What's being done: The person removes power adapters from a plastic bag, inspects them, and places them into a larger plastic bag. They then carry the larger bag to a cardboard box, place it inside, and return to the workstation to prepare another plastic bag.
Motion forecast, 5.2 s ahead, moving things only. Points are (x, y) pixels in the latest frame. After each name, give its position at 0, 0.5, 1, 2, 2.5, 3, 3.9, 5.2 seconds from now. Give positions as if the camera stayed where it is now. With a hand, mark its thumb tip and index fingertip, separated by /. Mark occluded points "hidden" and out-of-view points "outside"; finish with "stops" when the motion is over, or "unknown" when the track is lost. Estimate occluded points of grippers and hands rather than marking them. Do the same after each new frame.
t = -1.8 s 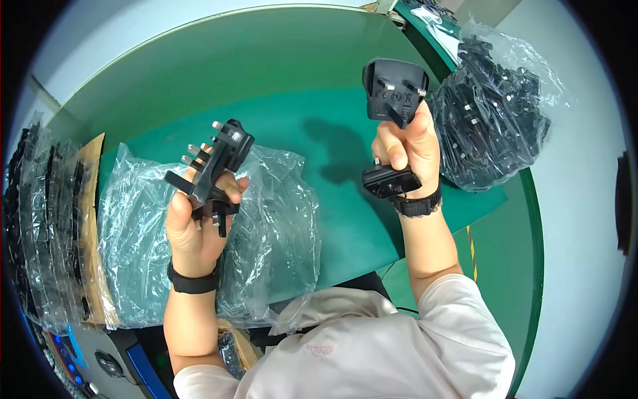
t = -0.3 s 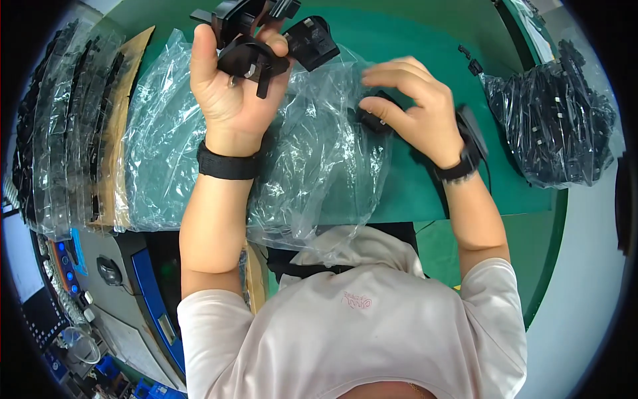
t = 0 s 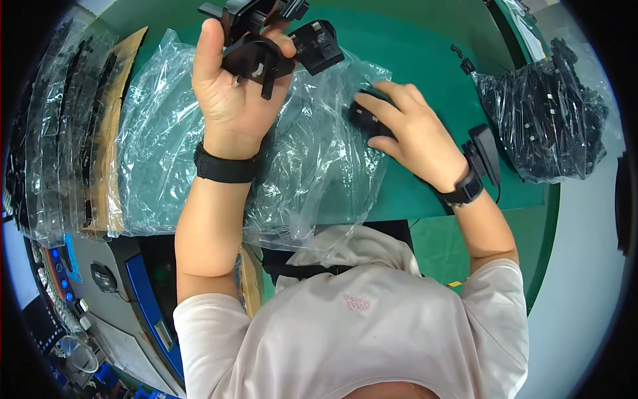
bunch of black power adapters: (254, 42) (271, 39) (294, 53) (347, 83) (367, 119) (372, 101) (373, 122) (372, 72)
black three-pin power adapter: (317, 47) (325, 63) (352, 84) hidden hidden hidden hidden hidden
black three-pin power adapter: (371, 116) (415, 110) (457, 127) (366, 111) hidden hidden hidden hidden
left hand: (177, 40)/(262, 4) (210, 30)/(276, 14) (177, 63)/(314, 26) (260, 114)/(355, 65) (355, 156)/(372, 106) (376, 141)/(374, 72) (341, 89)/(343, 44) (315, 37)/(367, 45)
right hand: (382, 136)/(370, 99) (438, 80)/(395, 85) (523, 103)/(412, 91) (405, 60)/(354, 52) (421, 64)/(384, 47) (421, 60)/(382, 49) (449, 131)/(350, 58) (365, 97)/(371, 28)

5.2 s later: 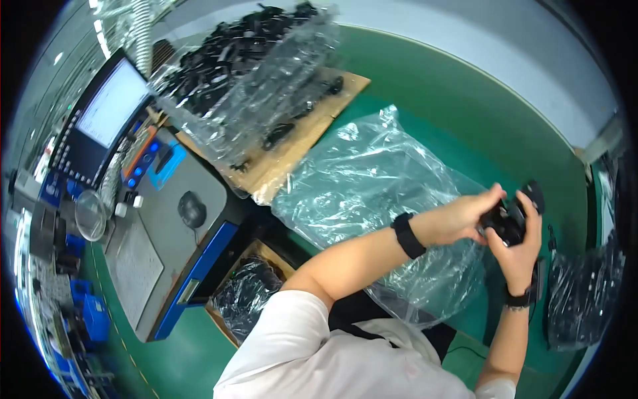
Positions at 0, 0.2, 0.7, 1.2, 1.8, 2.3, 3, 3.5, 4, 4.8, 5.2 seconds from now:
bunch of black power adapters: (508, 217) (517, 222) (503, 230) (576, 251) hidden hidden hidden hidden hidden hidden hidden
empty clear plastic bag: (379, 204) (379, 204) (379, 204) (379, 204) (379, 204) (376, 196) (383, 194) (392, 184) (392, 188) (414, 192) (414, 192)
left hand: (496, 184)/(511, 200) (503, 203)/(507, 207) (485, 192)/(490, 189) (489, 192)/(498, 192) (469, 213)/(471, 206) (449, 138)/(449, 140) (415, 68)/(435, 72) (352, 157)/(326, 139) (340, 140)/(333, 144) (476, 303)/(491, 288) (473, 301)/(484, 278)
right hand: (497, 230)/(520, 193) (507, 238)/(526, 198) (533, 241)/(506, 209) (594, 285)/(585, 223) unknown

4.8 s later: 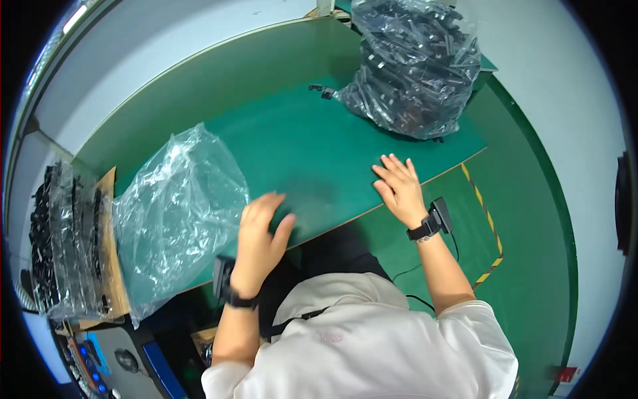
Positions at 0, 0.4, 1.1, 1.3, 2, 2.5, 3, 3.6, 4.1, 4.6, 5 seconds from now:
large clear bag full of adapters: (414, 68) (414, 68) (414, 68) (414, 68) (414, 68) (453, 65) (438, 65) (439, 73) (488, 60) (568, 156) (572, 166)
left hand: (287, 220)/(280, 199) (297, 217)/(283, 195) (293, 220)/(275, 196) (276, 164)/(261, 162) outside/(336, 1) outside outside (437, 5)/(422, 15) outside/(497, 3) (585, 105)/(582, 116) (581, 129)/(582, 135)
right hand: (380, 180)/(378, 167) (388, 174)/(382, 166) (386, 188)/(381, 178) (463, 137)/(458, 127) (473, 25)/outside (507, 32)/(505, 39) (506, 28)/(499, 32) (522, 63)/(483, 29) (555, 46)/(549, 53) (611, 163)/(605, 166) (607, 165)/(603, 170)

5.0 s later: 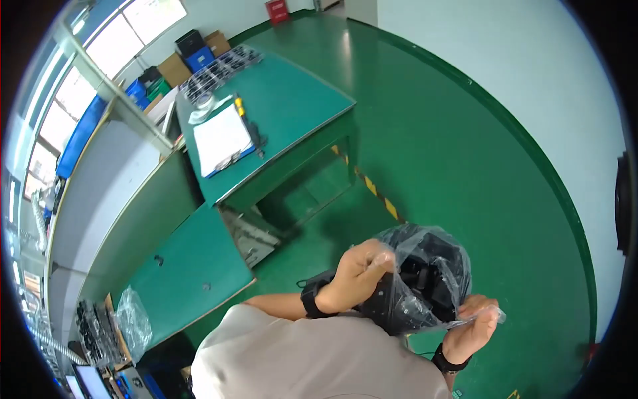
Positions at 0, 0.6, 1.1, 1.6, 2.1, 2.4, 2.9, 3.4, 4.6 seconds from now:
large clear bag full of adapters: (417, 279) (465, 103) (410, 32) (337, 12) (294, 6) (274, 6) (232, 13) (194, 29) (127, 76)
left hand: (386, 253)/(388, 265) (407, 71)/(409, 76) (391, 41)/(395, 43) (323, 19)/(329, 22) (283, 14)/(288, 14) (266, 13)/(270, 14) (226, 20)/(229, 20) (194, 35)/(196, 35) (123, 84)/(124, 85)
right hand: (493, 308)/(476, 313) (484, 95)/(476, 100) (428, 30)/(430, 37) (352, 7)/(355, 12) (303, 4)/(304, 5) (280, 3)/(283, 4) (239, 8)/(241, 9) (196, 28)/(199, 28) (122, 77)/(124, 78)

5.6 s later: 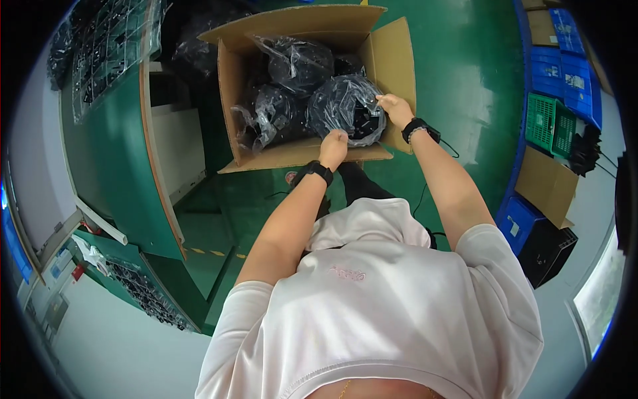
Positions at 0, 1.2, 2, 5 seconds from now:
large clear bag full of adapters: (348, 110) (317, 182) hidden hidden
left hand: (345, 135)/(343, 135) (303, 316)/(305, 309) (268, 341)/(270, 338) (65, 309)/(63, 310)
right hand: (380, 99)/(377, 100) (293, 243)/(293, 238) (244, 324)/(244, 322) (106, 248)/(107, 249)

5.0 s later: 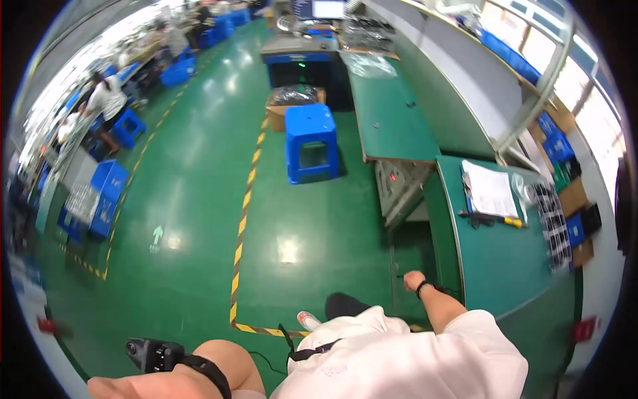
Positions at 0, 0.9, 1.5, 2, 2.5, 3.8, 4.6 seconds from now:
empty clear plastic bag: (371, 66) (371, 66) (371, 66) (300, 95) (282, 99) (366, 45) (403, 64)
right hand: (404, 275)/(403, 278) (309, 122)/(308, 124) (314, 153)/(316, 156) (280, 134)/(282, 138) (278, 128)/(280, 132) (401, 61)/(408, 56) (434, 63)/(443, 63)

